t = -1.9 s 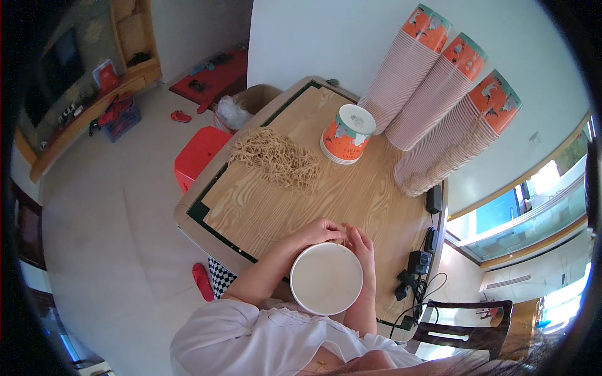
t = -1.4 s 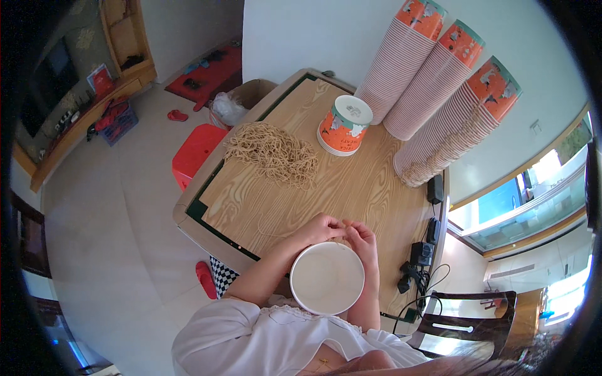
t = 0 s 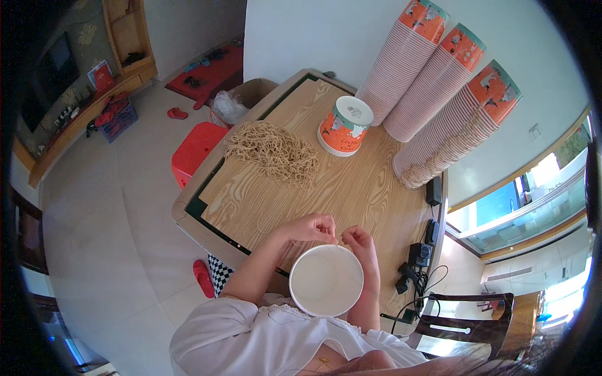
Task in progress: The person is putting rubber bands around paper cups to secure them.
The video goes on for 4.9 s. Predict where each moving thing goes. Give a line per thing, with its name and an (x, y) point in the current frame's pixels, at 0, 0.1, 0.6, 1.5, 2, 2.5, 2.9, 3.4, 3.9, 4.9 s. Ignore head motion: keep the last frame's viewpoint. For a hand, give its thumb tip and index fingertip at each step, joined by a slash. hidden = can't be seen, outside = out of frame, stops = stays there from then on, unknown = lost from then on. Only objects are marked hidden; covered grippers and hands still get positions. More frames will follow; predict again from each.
left hand: (334, 242)/(332, 241) (332, 245)/(334, 242) (335, 237)/(336, 237) (335, 230)/(341, 235) (337, 235)/(341, 235) (337, 236)/(341, 235) (338, 237)/(340, 234) (339, 239)/(341, 237) (337, 237)/(338, 235) (330, 230)/(330, 230)

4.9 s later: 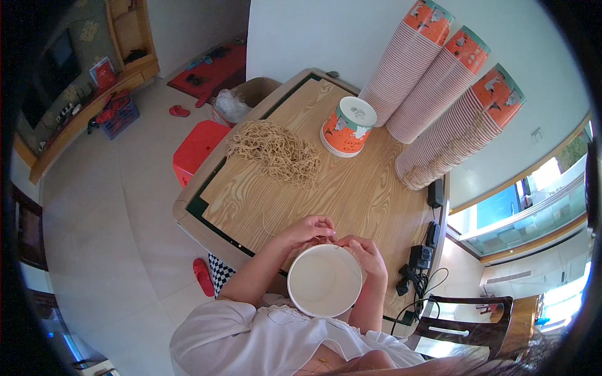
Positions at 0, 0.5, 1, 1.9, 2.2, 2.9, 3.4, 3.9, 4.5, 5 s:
right hand: (350, 242)/(339, 245) (352, 242)/(341, 247) (338, 246)/(340, 242) (336, 247)/(338, 247) (338, 244)/(340, 242) (337, 240)/(339, 240) (339, 240)/(341, 239) (334, 239)/(337, 236) (336, 246)/(338, 245) (339, 250)/(339, 246)

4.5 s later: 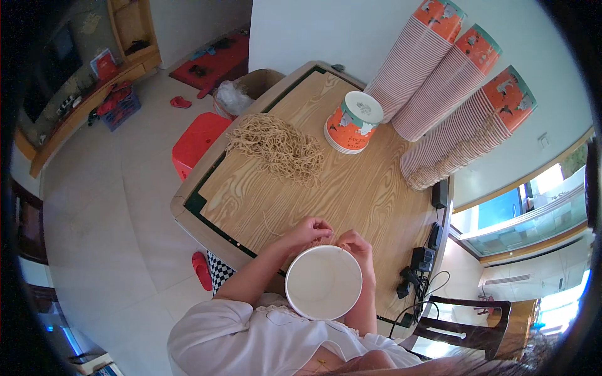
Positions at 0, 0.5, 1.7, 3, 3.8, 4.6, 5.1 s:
orange paper bucket with white interior: (324, 283) (323, 284) (327, 279) (362, 235) (351, 241) (349, 216) (349, 216)
piece of tan twine: (337, 245) (334, 244) (340, 244) (353, 243) (351, 247) (325, 239) (323, 239)
left hand: (331, 234)/(330, 233) (325, 232)/(323, 229) (335, 240)/(335, 238) (347, 244)/(342, 240) (327, 249)/(321, 248) (316, 249)/(314, 253) (313, 243)/(314, 244)
right hand: (337, 247)/(339, 246) (341, 251)/(340, 248) (342, 252)/(343, 249) (354, 248)/(361, 237) (373, 243)/(375, 242) (335, 245)/(338, 244) (335, 243)/(339, 243)

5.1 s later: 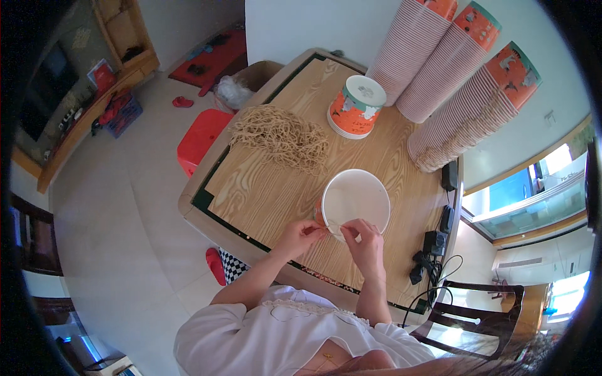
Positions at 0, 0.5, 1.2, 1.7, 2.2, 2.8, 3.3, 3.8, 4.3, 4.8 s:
piece of tan twine: (333, 227) (330, 226) (329, 225) (328, 221) (370, 194) (385, 185) (381, 187) (378, 187) (379, 189) (385, 192)
left hand: (323, 232)/(324, 233) (322, 227)/(322, 226) (321, 218)/(320, 216) (321, 220)/(319, 217) (367, 196)/(370, 180) (371, 191)/(368, 187) (368, 187)/(368, 188) (367, 188)/(366, 188) (368, 190)/(367, 188) (381, 196)/(378, 193)
right hand: (345, 231)/(349, 230) (339, 233)/(343, 228) (339, 232)/(343, 229) (338, 229)/(342, 224) (369, 202)/(370, 196) (395, 192)/(394, 188) (388, 194)/(386, 189) (383, 197)/(382, 190) (385, 197)/(385, 191) (385, 198)/(386, 193)

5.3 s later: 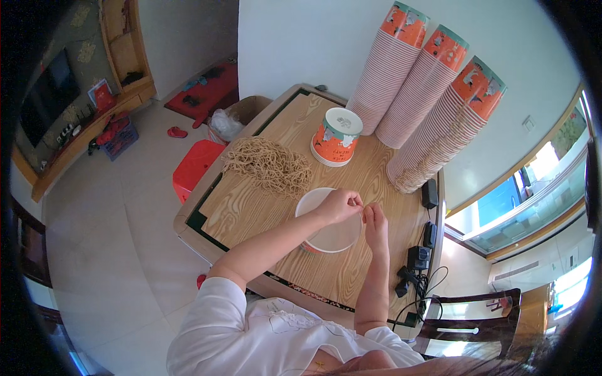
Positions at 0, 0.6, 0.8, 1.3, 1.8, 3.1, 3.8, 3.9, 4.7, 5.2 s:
orange paper bucket with white interior: (329, 227) (328, 226) (328, 226) (326, 227) (328, 226) (332, 288) (327, 288) stops
piece of tan twine: (363, 209) (355, 209) (356, 209) (356, 211) (358, 206) (335, 250) (341, 256) (341, 255) (328, 256) (308, 278)
left hand: (361, 210)/(358, 208) (348, 211)/(344, 211) (348, 211)/(345, 212) (349, 211)/(347, 210) (348, 205)/(351, 199) (337, 245)/(336, 245) (335, 258)/(334, 252) (335, 256)/(332, 252) (326, 248)/(327, 248) (330, 256)/(330, 252)
right hand: (367, 209)/(365, 211) (363, 213)/(359, 212) (361, 215)/(358, 211) (358, 217)/(356, 211) (360, 211)/(358, 211) (343, 239)/(342, 238) (348, 243)/(348, 246) (347, 246)/(347, 247) (340, 243)/(339, 243) (337, 245)/(338, 247)

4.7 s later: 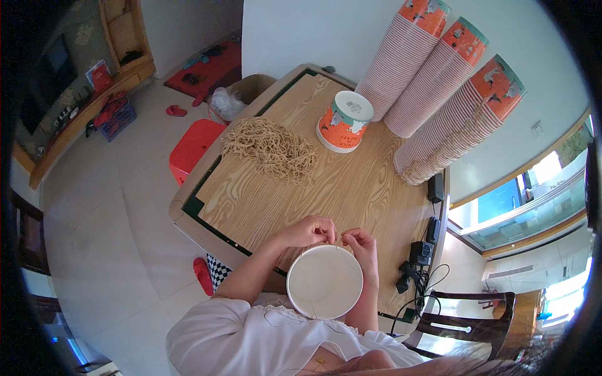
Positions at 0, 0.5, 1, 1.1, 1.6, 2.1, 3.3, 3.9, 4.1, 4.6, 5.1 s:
piece of tan twine: (333, 250) (311, 272) (310, 271) (310, 271) (331, 262) (328, 263) (324, 264) (319, 265) (320, 265) (325, 251) (335, 250)
left hand: (331, 241)/(332, 242) (335, 250)/(335, 246) (336, 241)/(338, 244) (335, 240)/(338, 244) (338, 239)/(345, 242) (339, 240)/(345, 242) (340, 239)/(343, 240) (334, 232)/(337, 232) (335, 232)/(337, 232) (327, 237)/(331, 231) (337, 241)/(340, 240)
right hand: (345, 236)/(345, 237) (343, 239)/(343, 240) (344, 242)/(345, 243) (345, 242)/(346, 243) (349, 242)/(351, 243) (349, 244)/(352, 243) (346, 243)/(349, 241) (359, 243)/(343, 244) (357, 243)/(340, 247) (355, 242)/(340, 248) (351, 245)/(351, 240)

